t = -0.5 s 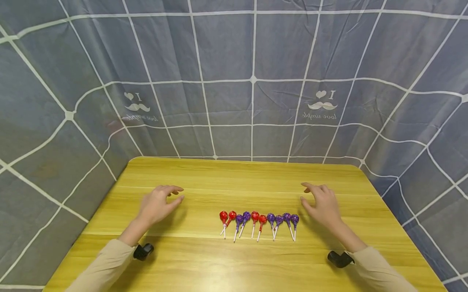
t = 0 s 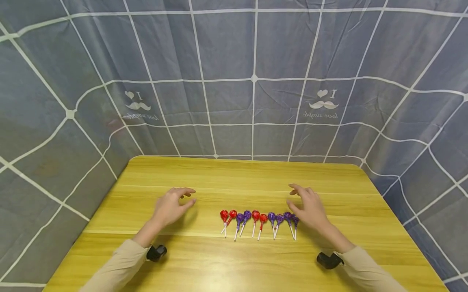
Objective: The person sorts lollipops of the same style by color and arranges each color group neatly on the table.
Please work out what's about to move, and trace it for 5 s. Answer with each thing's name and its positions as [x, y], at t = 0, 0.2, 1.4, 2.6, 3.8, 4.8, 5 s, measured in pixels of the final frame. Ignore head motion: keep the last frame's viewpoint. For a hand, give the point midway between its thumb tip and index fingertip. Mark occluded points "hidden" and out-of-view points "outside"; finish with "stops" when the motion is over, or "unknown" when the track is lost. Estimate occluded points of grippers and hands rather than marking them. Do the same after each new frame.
left hand: [193, 197] [198, 199] [222, 210] stops
right hand: [286, 194] [281, 197] [263, 215] [260, 219] [260, 219] [264, 215] [264, 214]

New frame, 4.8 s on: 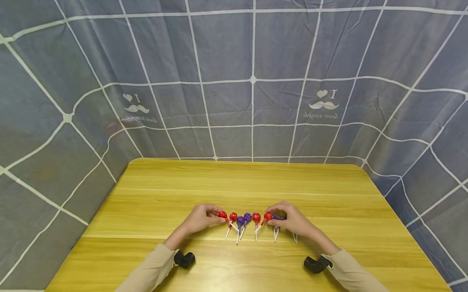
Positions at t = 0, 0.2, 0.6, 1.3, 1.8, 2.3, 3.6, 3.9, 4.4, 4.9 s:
red lollipop: [224, 218] [224, 217] [223, 214] [222, 208] [218, 195] [212, 182] [221, 159] [228, 161] [231, 164] [233, 166]
red lollipop: [266, 219] [266, 217] [264, 216] [260, 209] [258, 202] [256, 188] [245, 161] [244, 161] [241, 164] [240, 165]
left hand: [222, 218] [221, 217] [220, 213] [218, 206] [215, 192] [209, 179] [219, 156] [226, 159] [230, 161] [231, 163]
right hand: [264, 218] [264, 217] [264, 215] [260, 207] [257, 198] [254, 184] [244, 158] [243, 158] [240, 161] [239, 162]

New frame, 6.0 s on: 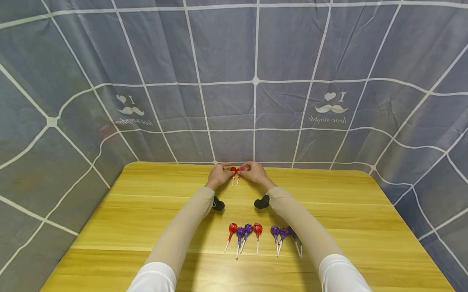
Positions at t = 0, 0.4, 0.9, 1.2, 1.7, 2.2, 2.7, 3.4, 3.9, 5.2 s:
left hand: [231, 169] [231, 170] [231, 170] [230, 170] [226, 167] [223, 174] [223, 183] [233, 205] [237, 218] [238, 233]
right hand: [237, 171] [238, 171] [238, 171] [240, 170] [237, 170] [246, 173] [259, 179] [282, 200] [291, 214] [298, 234]

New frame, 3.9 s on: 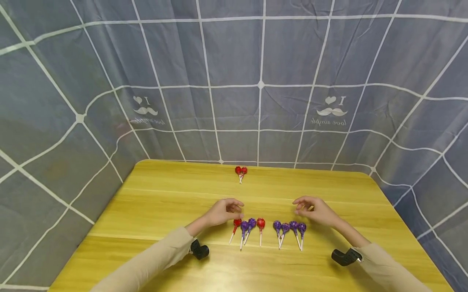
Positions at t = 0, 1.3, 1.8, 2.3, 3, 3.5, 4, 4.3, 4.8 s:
purple lollipop: [244, 231] [244, 231] [243, 231] [244, 231] [245, 230] [245, 228] [241, 222] [237, 216] [231, 205]
purple lollipop: [302, 231] [302, 231] [301, 233] [302, 233] [302, 233] [303, 231] [305, 227] [304, 219] [292, 209]
left hand: [242, 212] [243, 226] [243, 228] [244, 228] [244, 227] [244, 224] [239, 218] [236, 212] [230, 202]
right hand: [293, 209] [300, 228] [299, 228] [299, 229] [299, 230] [300, 229] [303, 222] [302, 215] [289, 206]

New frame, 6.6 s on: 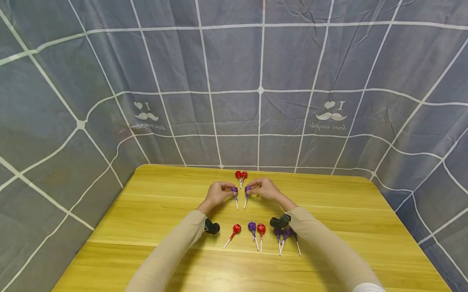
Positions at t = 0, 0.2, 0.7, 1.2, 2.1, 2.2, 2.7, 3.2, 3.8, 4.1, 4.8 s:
left hand: [233, 190] [233, 190] [236, 191] [236, 191] [235, 191] [235, 191] [231, 192] [227, 192] [227, 203] [230, 211] [236, 227]
right hand: [245, 190] [244, 190] [242, 191] [242, 191] [242, 192] [243, 192] [250, 191] [258, 195] [265, 209] [266, 216] [261, 225]

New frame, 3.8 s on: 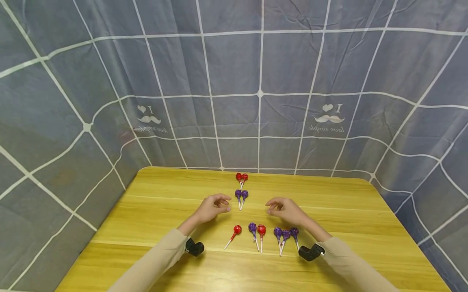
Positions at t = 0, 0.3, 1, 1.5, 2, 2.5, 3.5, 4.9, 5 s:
left hand: [228, 204] [230, 212] [236, 227] stops
right hand: [265, 210] [266, 217] [261, 225] stops

